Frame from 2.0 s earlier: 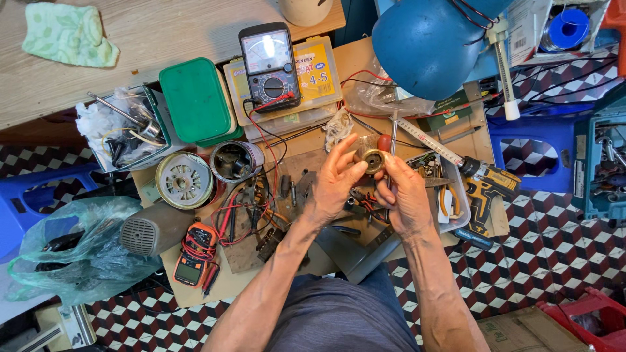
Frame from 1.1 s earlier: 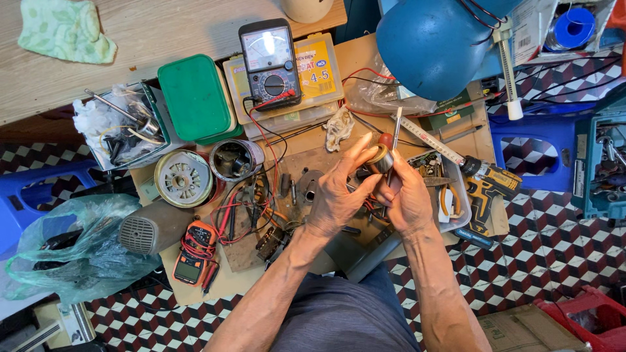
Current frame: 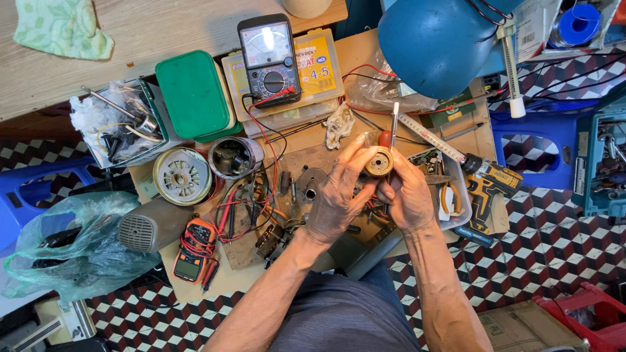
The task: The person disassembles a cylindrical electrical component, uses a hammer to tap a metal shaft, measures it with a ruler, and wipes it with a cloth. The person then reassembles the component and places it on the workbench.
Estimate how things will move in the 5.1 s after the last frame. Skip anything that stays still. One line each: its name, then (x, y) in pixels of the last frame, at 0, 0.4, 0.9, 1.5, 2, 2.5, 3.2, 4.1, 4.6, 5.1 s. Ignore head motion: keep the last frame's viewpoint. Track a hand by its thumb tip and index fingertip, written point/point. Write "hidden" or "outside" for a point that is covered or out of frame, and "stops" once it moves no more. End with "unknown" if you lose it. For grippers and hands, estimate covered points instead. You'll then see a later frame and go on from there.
cylindrical metal rotor: (379, 162) (365, 156) (335, 164) (324, 180) (315, 184) (319, 182) (309, 185) (321, 186) (321, 186) (324, 194)
steel shaft: (393, 141) (382, 156) (391, 168) (370, 193) (372, 188) (368, 195) (363, 197) (375, 194) (380, 196) (342, 205)
left hand: (376, 186)/(373, 148) (361, 169)/(351, 150) (321, 165)/(334, 167) (310, 183)/(323, 180) (311, 188)/(315, 180) (314, 187)/(318, 178) (317, 198)/(306, 179) (331, 201)/(315, 180) (334, 201)/(315, 180) (329, 210)/(317, 186)
right hand: (399, 153)/(380, 153) (390, 156)/(374, 166) (391, 163)/(376, 164) (358, 193)/(360, 183) (369, 187)/(364, 179) (352, 198)/(352, 188) (348, 196)/(347, 190) (373, 191)/(369, 188) (375, 192)/(370, 189) (328, 211)/(333, 203)

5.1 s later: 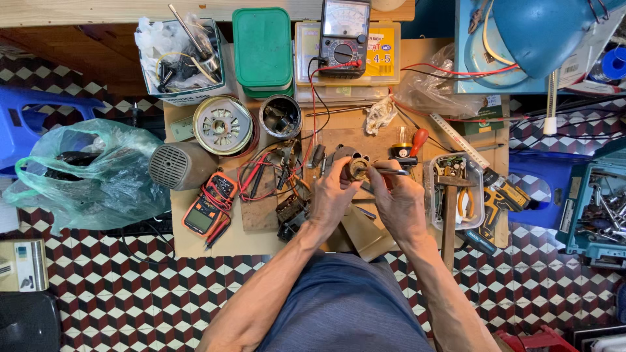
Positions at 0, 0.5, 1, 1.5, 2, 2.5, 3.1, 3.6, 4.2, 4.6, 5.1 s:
cylindrical metal rotor: (356, 169) (357, 154) (356, 145) (355, 157) (359, 158) (355, 157) (357, 155) hidden hidden hidden hidden
steel shaft: (385, 170) (381, 143) (379, 126) (374, 151) (374, 152) (361, 155) (365, 151) (375, 157) stops
hammer with wooden handle: (450, 214) (450, 214) (450, 214) (450, 214) (450, 214) (450, 201) (470, 198) (468, 211) (434, 213) (423, 217) (475, 211)
left hand: (359, 184)/(349, 161) (360, 167)/(349, 143) (359, 160)/(352, 131) (356, 169)/(350, 145) (361, 171)/(367, 142) (364, 172)/(360, 140) (370, 170)/(358, 139) (379, 163)/(382, 151) (374, 163)/(369, 157) (376, 162)/(375, 155) (376, 164)/(375, 155)
right hand: (371, 173)/(377, 167) (369, 149)/(375, 146) (367, 133)/(374, 130) (364, 155)/(371, 153) (362, 157)/(370, 150) (440, 205)/(459, 204) (455, 211)/(473, 206) (450, 218)/(473, 181) (424, 217)/(435, 182) (420, 223)/(436, 187) (452, 213)/(476, 189)

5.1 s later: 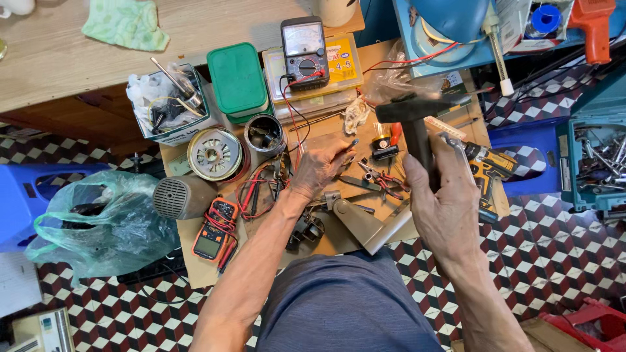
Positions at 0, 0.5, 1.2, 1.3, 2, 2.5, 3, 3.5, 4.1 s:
cylindrical metal rotor: hidden (342, 159) (332, 152) (334, 154) (339, 154) (340, 155) stops
hammer with wooden handle: (420, 150) (433, 159) (422, 158) (416, 159) (393, 163) (399, 159) (418, 158) (385, 177) (389, 179)
left hand: (352, 155)/(349, 148) (352, 150)/(343, 143) (345, 162)/(337, 140) (347, 163)/(340, 142) (350, 164)/(343, 143) (352, 164)/(344, 143) (352, 163)/(345, 142) (355, 162)/(347, 142) (355, 161)/(351, 141)
right hand: (408, 161)/(423, 139) (419, 172)/(433, 146) (415, 184)/(427, 150) (410, 179)/(424, 144) (399, 180)/(408, 145) (400, 178)/(409, 153) (416, 195)/(435, 155) (390, 204)/(400, 170) (394, 203)/(401, 175)

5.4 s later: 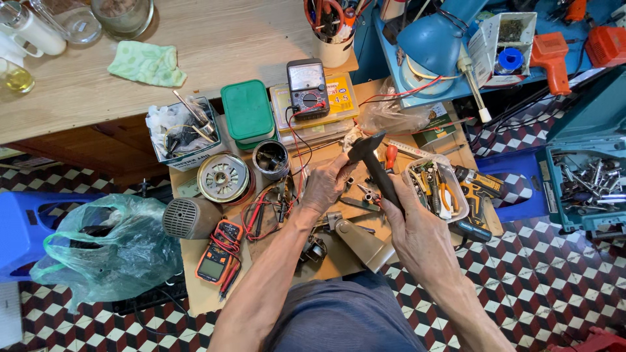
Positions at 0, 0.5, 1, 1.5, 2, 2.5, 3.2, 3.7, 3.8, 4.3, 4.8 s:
steel shaft: hidden hidden (351, 160) (351, 161) (351, 160) (351, 159) (339, 148) (306, 159) (306, 158) (314, 147) (342, 163)
hammer with wooden handle: (380, 178) (381, 180) (427, 152) (389, 175) (378, 184) (557, 164) (418, 184) (446, 197) (445, 196) (440, 201) (409, 189)
left hand: (352, 167)/(351, 159) (353, 167)/(350, 164) (352, 170)/(353, 162) (352, 169)/(353, 163) (352, 168)/(349, 164) (352, 168)/(353, 162) (345, 155)/(346, 150) (289, 144)/(299, 144) (289, 144)/(300, 144) (333, 156)/(332, 154) (349, 168)/(349, 160)
right hand: (386, 203)/(389, 177) (385, 203)/(393, 185) (424, 191)/(440, 156) (392, 202)/(402, 177) (378, 204)/(388, 192) (489, 205)/(518, 176) (414, 206)/(423, 193) (437, 213)/(436, 210) (437, 212)/(437, 209) (432, 218)/(431, 212) (404, 213)/(412, 195)

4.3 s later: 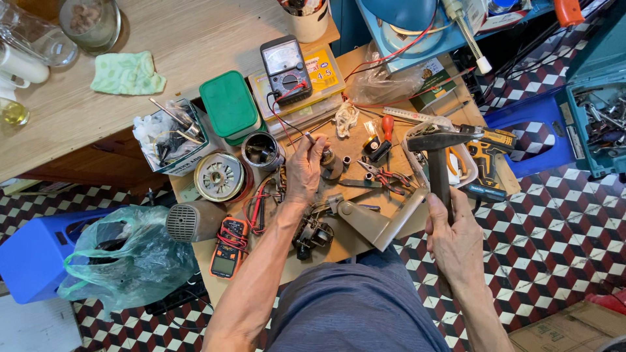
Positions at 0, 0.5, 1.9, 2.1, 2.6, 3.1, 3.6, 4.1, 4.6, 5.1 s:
cylindrical metal rotor: (326, 155) (334, 164) hidden hidden hidden (312, 143) (322, 147) (327, 156) hidden hidden
steel shaft: (302, 134) (333, 147) hidden hidden hidden (284, 140) (298, 139) (314, 139) (332, 144) (336, 145)
hammer with wooden handle: (439, 178) (400, 170) (382, 141) (550, 155) (388, 161) (440, 170) (429, 167) (426, 168) (373, 155) (359, 155)
left hand: (323, 140)/(323, 138) (341, 151)/(341, 143) (345, 146)/(342, 140) (344, 148)/(340, 142) (338, 145)/(335, 140) (268, 131)/(277, 128) (293, 132)/(300, 127) (326, 139)/(326, 136) (339, 151)/(336, 145) (342, 150)/(338, 145)
right hand: (430, 198)/(432, 190) (395, 197)/(406, 175) (384, 173)/(390, 141) (427, 174)/(456, 140) (389, 189)/(400, 168) (429, 194)/(429, 185) (420, 191)/(421, 186) (416, 193)/(420, 184) (376, 187)/(386, 157) (361, 180)/(370, 152)

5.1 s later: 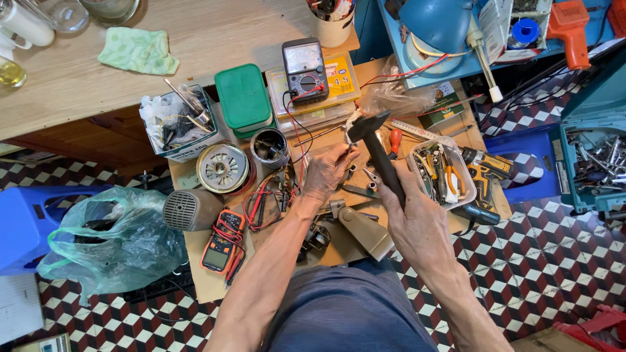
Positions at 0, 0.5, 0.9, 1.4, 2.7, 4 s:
cylindrical metal rotor: hidden hidden hidden hidden (341, 155) (362, 165)
steel shaft: (349, 149) (352, 150) (352, 150) (352, 152) (320, 154) (344, 166)
hammer with wooden handle: (382, 162) (379, 165) (470, 125) (404, 156) (447, 195) (433, 189)
left hand: (355, 155)/(352, 149) (357, 155)/(351, 150) (357, 155)/(350, 151) (358, 157)/(350, 154) (302, 144)/(308, 141) (325, 160)/(332, 160)
right hand: (383, 187)/(392, 160) (381, 192)/(389, 167) (454, 178)/(485, 139) (404, 183)/(413, 159) (448, 212)/(458, 204) (424, 148)/(424, 147)

